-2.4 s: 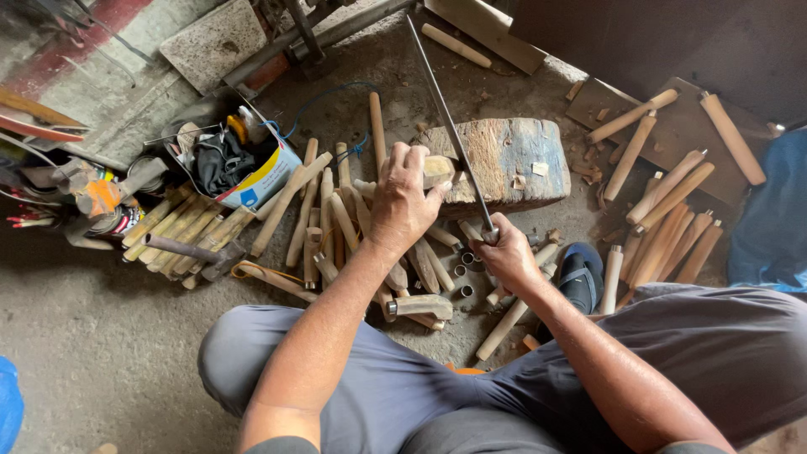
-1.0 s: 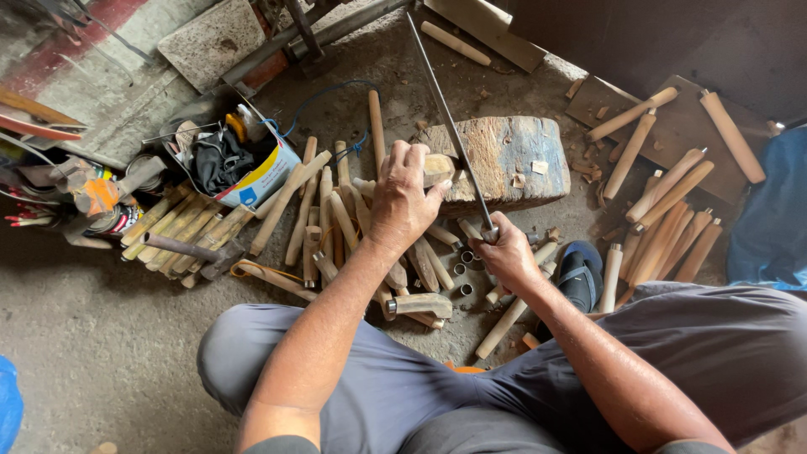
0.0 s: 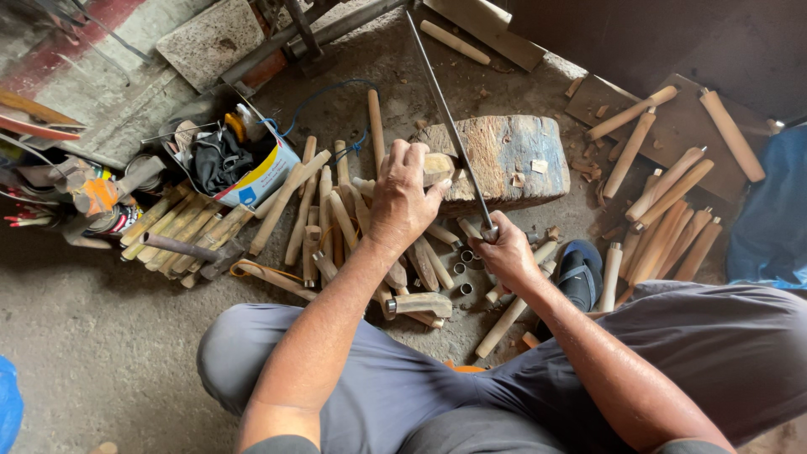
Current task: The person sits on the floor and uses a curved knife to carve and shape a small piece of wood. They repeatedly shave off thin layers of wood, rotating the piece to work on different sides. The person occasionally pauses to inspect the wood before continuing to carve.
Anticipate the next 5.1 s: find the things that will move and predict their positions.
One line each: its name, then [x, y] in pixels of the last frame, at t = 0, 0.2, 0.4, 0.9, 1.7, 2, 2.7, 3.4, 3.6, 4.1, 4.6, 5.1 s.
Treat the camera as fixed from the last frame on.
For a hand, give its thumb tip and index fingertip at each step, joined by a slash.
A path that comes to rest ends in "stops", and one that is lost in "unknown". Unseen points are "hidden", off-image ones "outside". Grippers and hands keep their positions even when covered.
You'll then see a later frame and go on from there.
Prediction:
curved machete knife: [456, 140] [456, 140] [460, 138] [461, 143] [512, 133] [470, 149] [460, 138] [503, 147] [463, 151] [476, 143] [486, 138] [499, 150]
right hand: [469, 239]/[479, 231] [470, 240]/[479, 231] [469, 240]/[477, 231] [468, 242]/[474, 229] [498, 224]/[509, 227] [486, 253]/[486, 242] [485, 222]/[494, 218] [493, 225]/[504, 230] [479, 237]/[484, 229] [492, 219]/[497, 220] [490, 223]/[502, 226] [504, 224]/[514, 224]

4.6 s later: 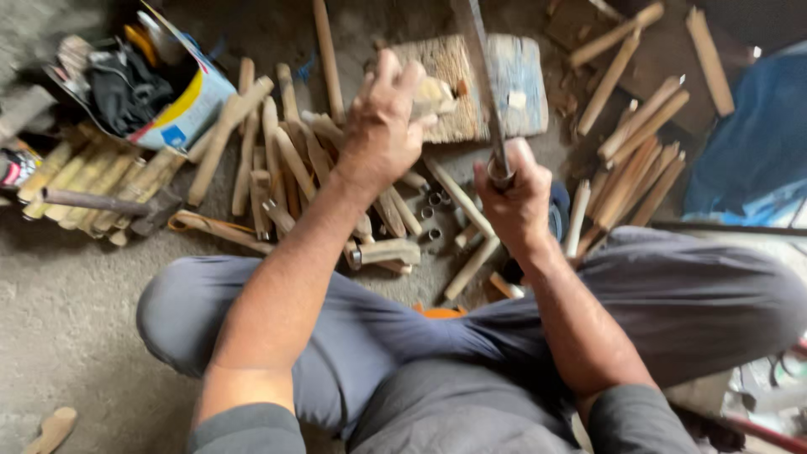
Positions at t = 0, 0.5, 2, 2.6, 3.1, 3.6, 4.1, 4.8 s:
curved machete knife: [482, 78] [493, 94] [573, 79] [561, 85] [495, 81] [442, 93] [441, 97] [443, 88]
carved wooden handle with metal ferrule: [430, 97] [436, 121] [437, 138] [441, 126] [415, 106] [404, 95] stops
left hand: [430, 127]/[421, 96] [430, 139]/[418, 102] [402, 151]/[406, 107] [401, 136]/[393, 69] [417, 125]/[384, 79] [428, 119]/[385, 76] stops
right hand: [481, 178]/[494, 182] [493, 178]/[503, 178] [519, 178]/[524, 151] [504, 170]/[515, 154] [481, 183]/[494, 184] [462, 185]/[473, 181] [465, 189]/[474, 184] [467, 202]/[473, 200]

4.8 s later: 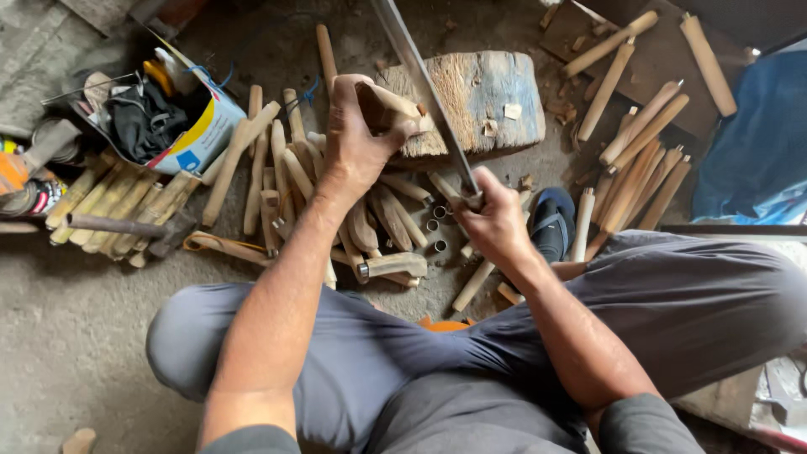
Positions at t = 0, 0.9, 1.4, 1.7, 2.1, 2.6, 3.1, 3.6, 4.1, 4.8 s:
curved machete knife: [429, 95] [431, 113] [424, 117] [439, 104] [439, 112] [446, 109] [436, 120] [436, 111] [441, 105] [437, 87]
carved wooden handle with metal ferrule: [390, 107] [384, 117] [384, 117] [385, 121] [387, 111] [397, 112] [391, 117] [388, 111] [385, 113] [408, 148]
left hand: [414, 129]/[372, 91] [411, 128]/[366, 85] [410, 128]/[367, 88] [409, 132]/[371, 91] [415, 132]/[371, 94] [416, 132]/[377, 92] [418, 125]/[374, 86] [415, 123]/[371, 85] [414, 117]/[370, 76] [346, 135]/[365, 98]
right hand: [460, 206]/[465, 204] [437, 196]/[441, 189] [447, 198]/[451, 192] [454, 193]/[464, 192] [447, 212]/[448, 201] [449, 202]/[451, 189] [458, 192]/[460, 184] [456, 193]/[456, 188] [458, 184]/[462, 173] [439, 188]/[465, 133]

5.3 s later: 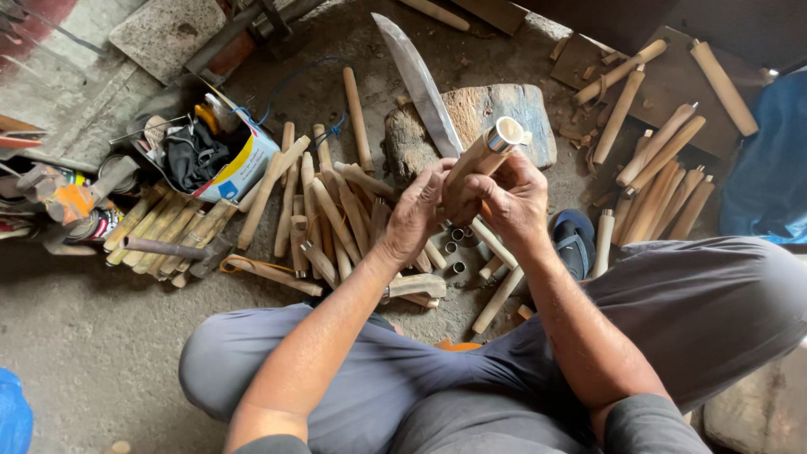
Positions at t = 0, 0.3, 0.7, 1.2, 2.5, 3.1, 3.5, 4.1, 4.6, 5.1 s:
curved machete knife: [431, 111] [431, 111] [431, 111] [431, 111] [431, 111] [431, 111] [431, 111] [424, 98] [454, 127] [462, 123]
carved wooden handle with metal ferrule: [479, 164] [476, 170] [469, 174] [474, 180] [89, 294] stops
rough wooden handle with metal ferrule: [380, 223] [380, 223] [380, 223] [380, 223] [372, 246] [369, 213] [407, 140] [426, 141] [400, 162] [404, 160]
left hand: [438, 182]/[463, 162] [453, 194]/[465, 163] [443, 183]/[477, 181] [462, 193]/[479, 183] [391, 155]/[383, 126] [368, 137]/[354, 112] [413, 150]/[392, 123] [434, 175]/[422, 123] [403, 155]/[401, 134] [396, 164]/[399, 155]
right hand: [473, 179]/[479, 149] [476, 178]/[485, 145] [478, 182]/[485, 142] [476, 186]/[497, 138] [378, 255]/[381, 237] [376, 242]/[388, 205] [429, 221]/[444, 169] [476, 215]/[490, 180] [467, 216]/[469, 199] [469, 208]/[483, 209]

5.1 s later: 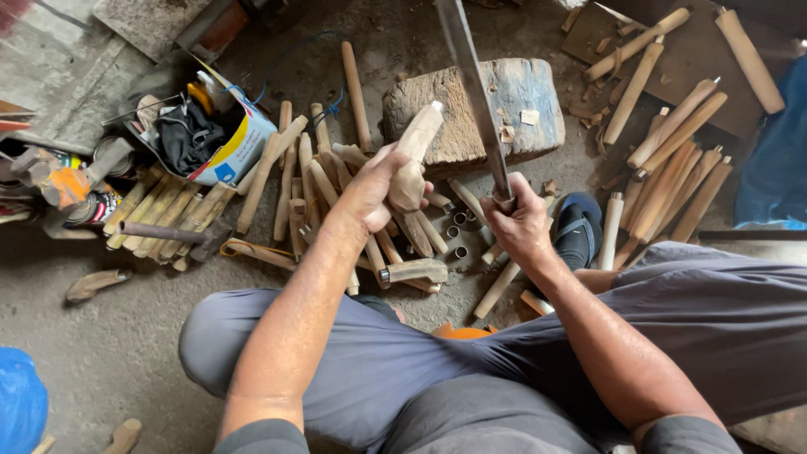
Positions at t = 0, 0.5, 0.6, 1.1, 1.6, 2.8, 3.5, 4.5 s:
curved machete knife: [479, 107] [433, 122] [433, 120] [455, 124] [441, 120] [462, 123] [506, 121] [467, 125]
rough wooden handle with metal ferrule: [414, 154] [399, 126] [392, 126] [416, 131] [414, 129] [421, 138] [421, 131] [420, 123]
left hand: [407, 153]/[411, 141] [398, 157]/[381, 115] [396, 144]/[375, 108] [424, 141]/[396, 112] [425, 155]/[403, 129] [429, 149]/[409, 124] [429, 154]/[411, 134] [433, 152]/[414, 125]
right hand: [484, 199]/[499, 201] [471, 212]/[486, 202] [467, 216]/[476, 206] [478, 206]/[489, 195] [461, 205]/[471, 199] [477, 204]/[486, 197] [487, 185]/[502, 185] [465, 213]/[467, 199]

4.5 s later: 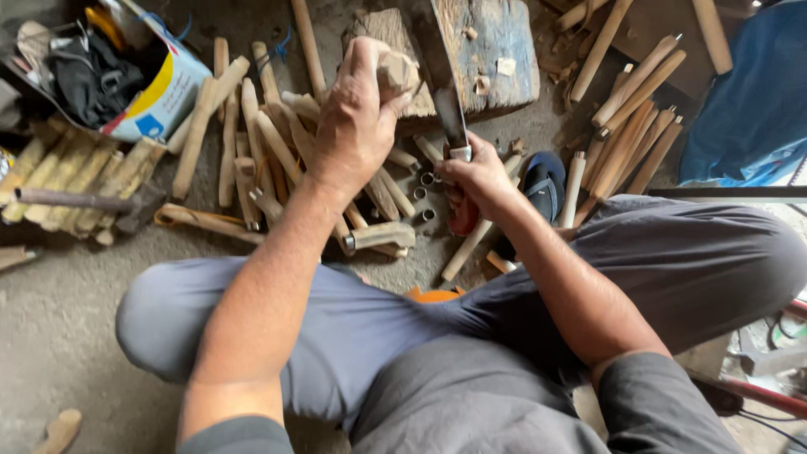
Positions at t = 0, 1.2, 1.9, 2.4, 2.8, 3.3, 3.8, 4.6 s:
curved machete knife: [441, 78] [437, 86] [441, 83] [461, 66] [471, 59] [473, 57] [418, 74] [425, 70]
rough wooden handle with metal ferrule: [397, 73] [403, 94] [410, 83] [406, 58] [369, 79] [385, 81] [386, 89] [394, 94]
left hand: [407, 109]/[387, 76] [413, 105]/[396, 76] [412, 110]/[402, 80] [413, 100]/[390, 62] [348, 81]/[312, 52] [345, 96]/[316, 45] [393, 112]/[372, 70] [402, 112]/[380, 81]
right hand: [440, 176]/[442, 162] [443, 177]/[441, 156] [464, 183]/[466, 173] [463, 165]/[463, 148] [468, 151]/[476, 146] [471, 162]/[476, 147] [444, 166]/[462, 165] [451, 152]/[464, 152]

